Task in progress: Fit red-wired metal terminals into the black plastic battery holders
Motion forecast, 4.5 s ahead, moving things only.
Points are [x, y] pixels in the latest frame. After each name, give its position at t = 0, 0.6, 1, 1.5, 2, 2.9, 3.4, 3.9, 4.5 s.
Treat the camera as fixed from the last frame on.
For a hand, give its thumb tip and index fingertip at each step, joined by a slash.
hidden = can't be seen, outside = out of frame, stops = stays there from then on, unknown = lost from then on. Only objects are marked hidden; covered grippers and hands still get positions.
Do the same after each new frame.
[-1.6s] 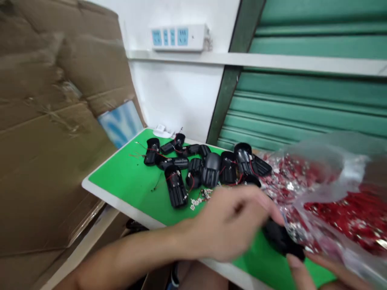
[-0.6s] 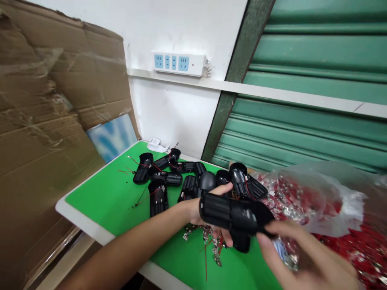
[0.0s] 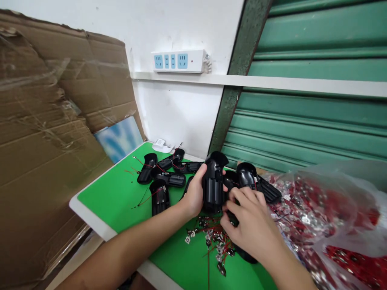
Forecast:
black plastic battery holder: [213, 182] [225, 198] [222, 191] [225, 193] [229, 194] [240, 191] stops
red wire with metal terminal: hidden hidden [237, 196] [235, 189] [238, 187] hidden hidden hidden hidden
left hand: [203, 165]/[228, 173] [217, 172]/[247, 194] [212, 171]/[230, 178] [221, 177]/[223, 164] [227, 183]/[227, 167] [238, 197]/[233, 172] [238, 197]/[232, 172] [240, 198]/[234, 174] [242, 200]/[233, 175]
right hand: [227, 208]/[228, 214] [227, 215]/[220, 213] [239, 195]/[236, 193] [235, 192]/[234, 185] [240, 190]/[238, 185] [243, 190]/[240, 192] [243, 191]/[239, 192] [243, 192]/[239, 192] [243, 190]/[238, 189]

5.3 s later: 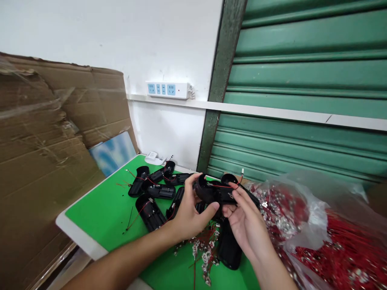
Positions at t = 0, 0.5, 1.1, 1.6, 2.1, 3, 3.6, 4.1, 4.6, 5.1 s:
black plastic battery holder: [215, 193] [216, 211] [217, 204] [213, 203] [212, 204] [212, 205] [212, 205] [216, 204] stops
red wire with metal terminal: [229, 187] [222, 211] [222, 208] [212, 202] [211, 203] hidden hidden [226, 218] [221, 225] [218, 224]
left hand: [216, 204]/[202, 176] [213, 210]/[227, 201] [212, 202]/[219, 186] [210, 199]/[216, 180] [210, 201]/[218, 179] [210, 203]/[217, 180] [212, 207]/[214, 183] [213, 203]/[219, 181] stops
right hand: [232, 191]/[230, 183] [231, 191]/[227, 182] [222, 194]/[226, 194] [217, 202]/[211, 197] [217, 203]/[218, 195] [216, 203]/[219, 196] [215, 204]/[215, 201] [223, 197]/[234, 177] [217, 201]/[222, 179] [215, 202]/[223, 181]

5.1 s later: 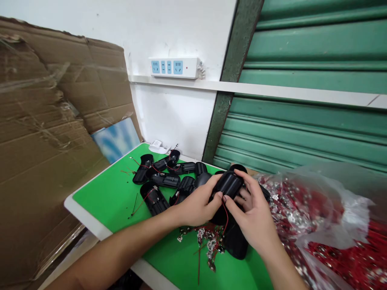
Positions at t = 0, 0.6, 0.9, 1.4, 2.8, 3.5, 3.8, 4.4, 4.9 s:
black plastic battery holder: [225, 196] [225, 195] [225, 196] [224, 196] [200, 171] [209, 181] [215, 190] [214, 190] [218, 195]
red wire with metal terminal: [227, 216] [225, 215] [225, 216] [225, 217] [206, 176] [215, 190] [219, 198] [218, 199] [227, 207]
red wire with metal terminal: hidden hidden hidden hidden hidden [235, 184] [240, 189] [245, 185] [237, 190]
left hand: [224, 193]/[230, 174] [222, 193]/[228, 174] [222, 193]/[229, 176] [222, 193]/[228, 177] [193, 158]/[207, 166] [212, 170]/[211, 178] [215, 184]/[216, 188] [211, 181]/[221, 192] [214, 181]/[209, 191]
right hand: [224, 193]/[233, 172] [223, 192]/[232, 172] [223, 192]/[232, 172] [222, 193]/[232, 173] [205, 224]/[202, 231] [246, 189]/[243, 193] [250, 190]/[245, 195] [237, 183]/[237, 185] [230, 190]/[229, 194]

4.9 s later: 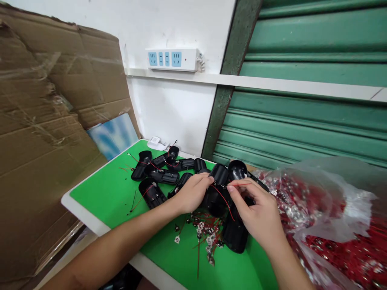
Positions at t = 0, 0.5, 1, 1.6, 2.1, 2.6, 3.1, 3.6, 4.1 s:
red wire with metal terminal: [226, 202] [225, 203] [224, 204] [227, 209] [230, 213] [229, 212] [228, 212] [227, 211] [223, 205]
red wire with metal terminal: [236, 185] [233, 187] [232, 188] [229, 190] [225, 200] [222, 201] [221, 202] [216, 207] [212, 200]
left hand: [213, 176]/[209, 187] [212, 177]/[207, 186] [212, 177]/[209, 187] [214, 179]/[214, 188] [221, 187]/[223, 178] [222, 187]/[222, 177] [221, 188]/[219, 180] [225, 187]/[224, 176] [216, 184]/[220, 170]
right hand: [230, 185]/[228, 189] [227, 188]/[226, 190] [225, 187]/[224, 189] [223, 190]/[222, 189] [228, 187]/[234, 164] [225, 187]/[230, 166] [223, 187]/[229, 168] [226, 186]/[228, 166] [242, 178]/[240, 167]

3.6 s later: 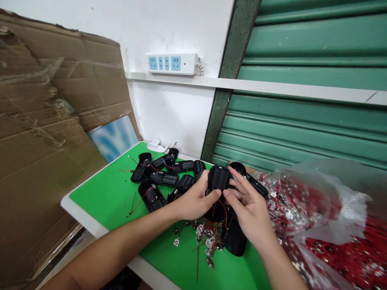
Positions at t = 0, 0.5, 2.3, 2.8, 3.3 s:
red wire with metal terminal: [215, 209] [211, 202] hidden hidden hidden
left hand: [223, 189]/[223, 178] [215, 186]/[219, 172] [276, 254]/[271, 254] [234, 206]/[236, 209] [225, 206]/[234, 201]
right hand: [225, 188]/[227, 168] [240, 180]/[239, 169] unknown

